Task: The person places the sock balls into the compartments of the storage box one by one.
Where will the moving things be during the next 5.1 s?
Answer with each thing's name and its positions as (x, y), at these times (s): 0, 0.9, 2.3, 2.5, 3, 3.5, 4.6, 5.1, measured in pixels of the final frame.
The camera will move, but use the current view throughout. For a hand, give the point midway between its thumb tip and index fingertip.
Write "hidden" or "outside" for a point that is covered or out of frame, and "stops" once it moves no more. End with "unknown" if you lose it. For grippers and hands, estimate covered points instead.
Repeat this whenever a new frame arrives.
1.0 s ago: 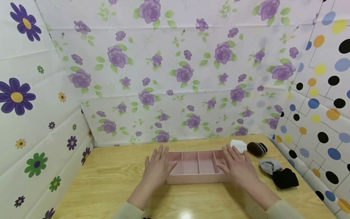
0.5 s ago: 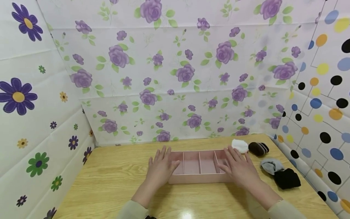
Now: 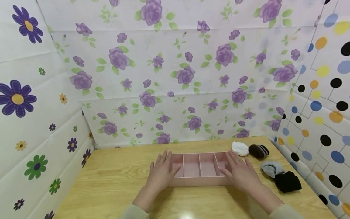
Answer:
pink four-compartment storage box: (199, 169) (194, 169) (189, 169) stops
left hand: (174, 156) (167, 159) (164, 163) stops
right hand: (219, 159) (214, 158) (224, 148) (230, 145) (237, 141) (236, 143) (233, 146) (232, 148)

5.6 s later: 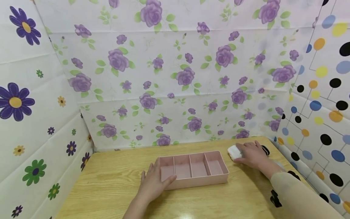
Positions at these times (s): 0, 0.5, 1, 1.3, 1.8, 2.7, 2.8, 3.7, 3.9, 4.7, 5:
white sock ball: (235, 152) (235, 153) (235, 153) (235, 151) (230, 151) (215, 161) (214, 161) (216, 166) stops
right hand: (231, 151) (230, 151) (230, 152) (230, 150) (224, 150) (209, 159) (209, 158) (221, 149) (227, 147) (248, 143) (252, 143)

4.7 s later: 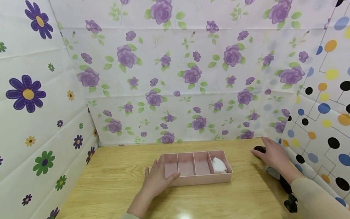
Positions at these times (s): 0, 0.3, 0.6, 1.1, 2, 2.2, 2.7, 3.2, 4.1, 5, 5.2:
brown striped sock ball: (261, 151) (261, 151) (262, 151) (261, 151) (259, 150) (259, 150) (257, 149) (249, 145) (222, 152) (204, 161) (204, 163)
right hand: (252, 143) (256, 144) (257, 146) (259, 149) (255, 147) (255, 147) (252, 147) (243, 143) (217, 151) (201, 160) (200, 160)

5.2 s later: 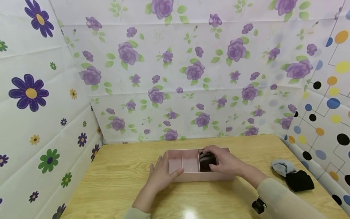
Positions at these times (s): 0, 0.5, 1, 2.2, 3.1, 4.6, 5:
right hand: (203, 157) (211, 152) (227, 149) (259, 151) (268, 156) (272, 159) (272, 160)

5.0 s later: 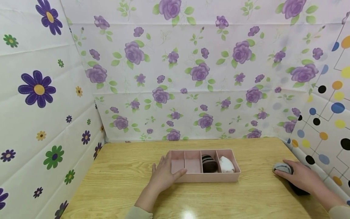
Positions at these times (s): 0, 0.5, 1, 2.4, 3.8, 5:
gray sock ball: (283, 168) (280, 169) (272, 162) (238, 151) (203, 152) (194, 162)
right hand: (275, 163) (272, 163) (264, 158) (232, 148) (198, 150) (187, 158)

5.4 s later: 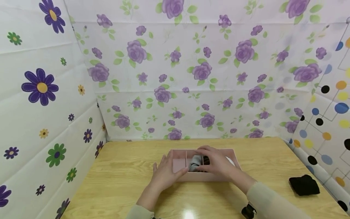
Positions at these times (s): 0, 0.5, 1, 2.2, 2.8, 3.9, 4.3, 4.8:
black sock ball: (304, 186) (304, 186) (304, 186) (304, 186) (304, 186) (304, 187) (303, 187) (294, 177)
right hand: (194, 158) (215, 154) (236, 153) (277, 160) (289, 170) (293, 183) (292, 183) (283, 172)

